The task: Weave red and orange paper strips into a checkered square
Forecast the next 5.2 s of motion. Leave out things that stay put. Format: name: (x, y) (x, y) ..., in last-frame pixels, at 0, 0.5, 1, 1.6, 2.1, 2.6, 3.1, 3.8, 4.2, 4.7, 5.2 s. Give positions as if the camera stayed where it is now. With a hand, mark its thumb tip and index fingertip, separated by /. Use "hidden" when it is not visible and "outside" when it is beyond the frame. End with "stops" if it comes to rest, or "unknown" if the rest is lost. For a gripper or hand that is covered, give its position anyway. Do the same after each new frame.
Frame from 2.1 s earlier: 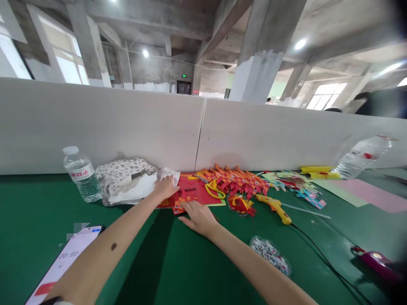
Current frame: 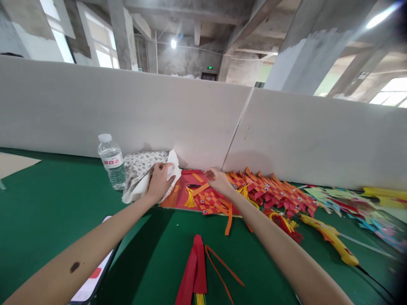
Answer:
white paper tissue: (173, 166) (173, 165) (180, 171) (183, 176) (186, 182) stops
red paper strip: hidden hidden hidden (195, 173) (194, 259) (189, 250) (189, 247) (189, 251) (191, 245) (186, 244) (186, 243)
red paper strip: hidden hidden hidden (214, 181) (223, 278) (214, 249) (267, 216) (261, 214) (241, 225) (249, 239) (234, 210)
orange paper strip: (200, 189) (204, 188) (217, 259) (217, 259) (217, 259) (217, 259) (217, 259) (217, 259) (217, 259) (215, 241) (219, 167)
orange paper strip: hidden hidden hidden (241, 231) (240, 240) (237, 252) (234, 270) stops
orange paper strip: hidden hidden hidden (206, 179) (212, 289) (213, 285) (211, 269) (215, 287) (201, 271) (194, 258) (191, 261)
left hand: (174, 176)/(172, 165) (190, 178)/(194, 170) (198, 176)/(196, 177) (205, 171)/(199, 173) (209, 247)/(203, 237) (203, 250)/(198, 240) (201, 248)/(197, 235) (203, 247)/(197, 241) (203, 253)/(198, 245) (201, 251)/(195, 243) (201, 252)/(196, 243)
right hand: (210, 182)/(202, 173) (218, 184)/(210, 175) (224, 189)/(221, 188) (238, 219)/(229, 208) (220, 250)/(221, 235) (242, 246)/(247, 233) (256, 233)/(260, 220) (252, 236)/(257, 222) (235, 256)/(237, 227) (228, 237)/(236, 211) (221, 164)/(231, 155)

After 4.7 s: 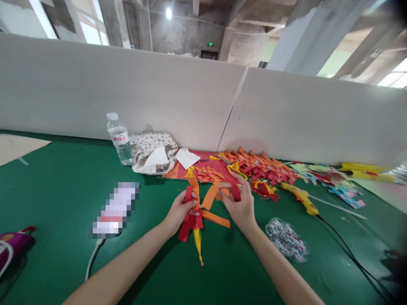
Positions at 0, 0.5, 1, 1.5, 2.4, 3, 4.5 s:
red paper strip: (197, 220) (197, 220) (197, 220) (198, 208) (210, 199) stops
red paper strip: (188, 198) (188, 198) (174, 194) (178, 187) (196, 245) (200, 207) (194, 213)
red paper strip: (235, 190) (226, 174) (220, 165) stops
orange paper strip: (211, 195) (215, 144) (209, 163) stops
orange paper strip: (195, 188) (192, 189) (177, 179) (186, 189) (196, 201) stops
yellow tassel: (198, 243) (198, 243) (198, 243) (198, 243) (199, 258) (200, 225) hidden
left hand: (199, 201)/(195, 198) (200, 202)/(196, 198) (181, 184)/(179, 182) (189, 189)/(186, 188) (196, 264)/(199, 256) (212, 211)/(205, 214) (196, 219)/(195, 209)
right hand: (220, 192)/(227, 173) (218, 140)/(227, 133) (220, 154)/(229, 150) (197, 210)/(197, 196) (226, 201)/(231, 190) (206, 217)/(210, 221) (211, 211)/(214, 212)

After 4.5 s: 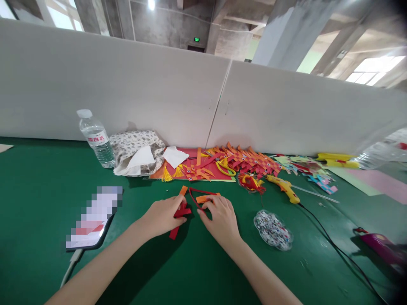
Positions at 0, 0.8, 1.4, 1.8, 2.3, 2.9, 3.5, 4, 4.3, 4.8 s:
red paper strip: (196, 195) (188, 208) (180, 195) (180, 211) (195, 213) (190, 210) (189, 210) (192, 222) (190, 227) (187, 226)
red paper strip: (182, 213) (159, 209) stops
orange paper strip: (205, 198) (205, 198) (205, 198) (205, 198) (205, 198) (207, 195) (219, 194) (218, 195) (219, 204) (202, 221)
left hand: (185, 218)/(184, 209) (185, 194)/(181, 195) (179, 186)/(182, 177) (183, 192)/(186, 184) (192, 205)/(196, 191) (185, 191)/(186, 189) (194, 202)/(191, 203) (197, 211)/(195, 209) (198, 215)/(198, 213) (194, 214)/(196, 213)
right hand: (200, 209)/(204, 209) (200, 212)/(197, 209) (195, 208)/(187, 205) (208, 199)/(205, 191) (192, 208)/(193, 212) (210, 195)/(205, 191) (221, 197)/(218, 191) (223, 194)/(217, 189) (225, 195)/(217, 191) (211, 206)/(200, 207)

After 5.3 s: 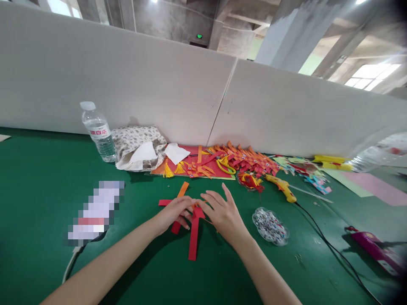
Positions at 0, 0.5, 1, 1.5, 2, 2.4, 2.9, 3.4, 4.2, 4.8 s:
red paper strip: (194, 235) (194, 229) (193, 226) (209, 222) (209, 230) (203, 230) (204, 229) (204, 225) (203, 223) (200, 224)
orange paper strip: (198, 203) (202, 200) (207, 198) (205, 196) (209, 203) (209, 204) (207, 206) (209, 204) (212, 200) (214, 200)
left hand: (197, 199)/(195, 208) (197, 204)/(193, 203) (198, 205)/(199, 201) (199, 206)/(195, 205) (205, 222)/(201, 210) (202, 219)/(198, 215) (199, 218)/(197, 212) (202, 215)/(201, 205) (201, 206)/(201, 211) (202, 207)/(199, 208)
right hand: (205, 206)/(199, 203) (208, 216)/(196, 199) (216, 203)/(207, 205) (214, 198)/(214, 185) (204, 202)/(206, 198) (205, 201)/(209, 200) (204, 202)/(212, 205) (204, 202)/(209, 198) (209, 199)/(216, 189) (207, 199)/(216, 189)

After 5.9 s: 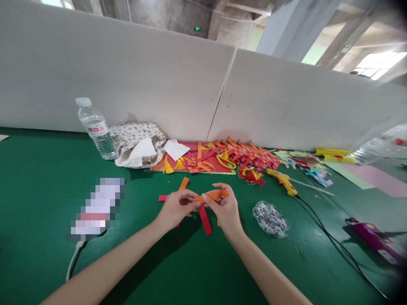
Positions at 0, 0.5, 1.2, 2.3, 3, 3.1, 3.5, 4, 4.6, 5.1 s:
red paper strip: (175, 223) (175, 223) (175, 223) (176, 215) (211, 205) (213, 202) (213, 195) (221, 187) (218, 195) (216, 196)
red paper strip: (205, 219) (201, 206) (200, 214) (185, 177) (197, 206) (198, 207) (196, 211) stops
orange paper strip: (219, 222) (220, 210) (206, 186) stops
orange paper strip: (212, 196) (201, 180) (204, 189) (176, 150) (198, 181) (198, 181) (198, 186) stops
left hand: (203, 203)/(200, 201) (192, 191)/(189, 192) (195, 196)/(192, 194) (171, 168)/(168, 165) (190, 191)/(186, 190) (190, 192)/(186, 190) (190, 195)/(190, 189) (190, 196)/(191, 189) (190, 194)/(184, 191) (190, 195)/(183, 193)
right hand: (204, 195)/(214, 187) (219, 196)/(224, 186) (223, 184)/(224, 180) (188, 216)/(180, 202) (208, 198)/(217, 187) (210, 201)/(214, 188) (215, 196)/(211, 185) (224, 182)/(224, 184) (220, 185)/(220, 192) (218, 186)/(218, 193)

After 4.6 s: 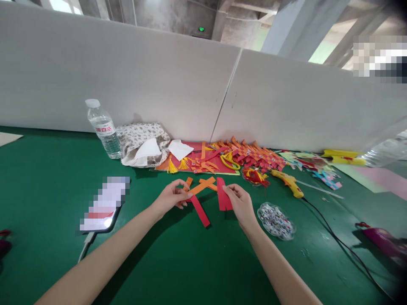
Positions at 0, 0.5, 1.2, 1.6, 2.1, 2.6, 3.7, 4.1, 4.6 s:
red paper strip: (223, 195) (221, 196) (225, 188) (227, 195) (225, 195) (223, 194) (207, 205) (209, 206) (205, 211)
left hand: (195, 194)/(188, 191) (195, 194)/(188, 193) (195, 198)/(189, 197) (195, 198)/(188, 196) (195, 196)/(188, 194) (195, 196)/(188, 194) (195, 196)/(194, 194) (196, 197)/(192, 197) (197, 198)/(193, 198)
right hand: (224, 186)/(225, 193) (223, 187)/(223, 194) (228, 184)/(227, 188) (228, 184)/(230, 193) (230, 189)/(230, 196) (227, 193)/(226, 197) (208, 198)/(212, 202) (205, 199)/(215, 198) (200, 201)/(211, 201)

